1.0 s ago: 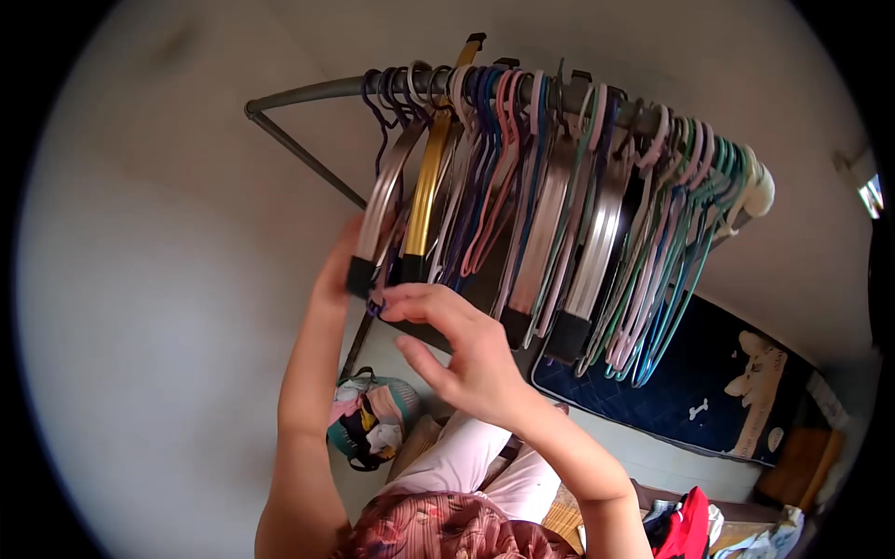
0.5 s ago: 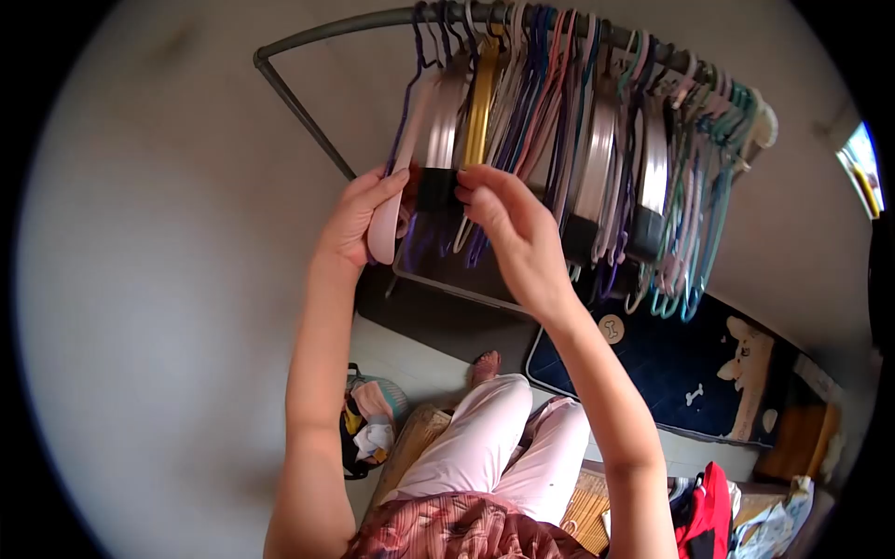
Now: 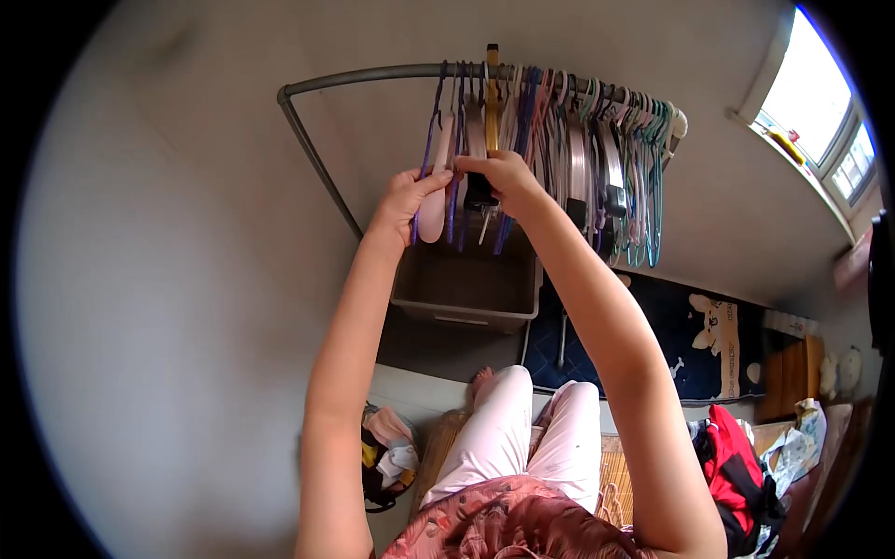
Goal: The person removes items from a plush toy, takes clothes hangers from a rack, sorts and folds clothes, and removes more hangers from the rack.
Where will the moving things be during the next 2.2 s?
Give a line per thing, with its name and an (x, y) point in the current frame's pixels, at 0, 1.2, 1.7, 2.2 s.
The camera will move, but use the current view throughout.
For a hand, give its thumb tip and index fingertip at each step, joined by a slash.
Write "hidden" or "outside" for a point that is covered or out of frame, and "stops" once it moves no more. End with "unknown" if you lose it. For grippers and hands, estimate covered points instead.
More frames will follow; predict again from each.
bunch of purple, pink and metallic clothes hangers: (452, 157) (454, 266) (521, 400) (645, 481)
left hand: (446, 172)/(451, 170) (471, 347)/(461, 321) (537, 473)/(542, 430) (595, 543)/(626, 514)
right hand: (459, 162)/(465, 167) (472, 353)/(470, 342) (535, 479)/(540, 463) (587, 544)/(611, 528)

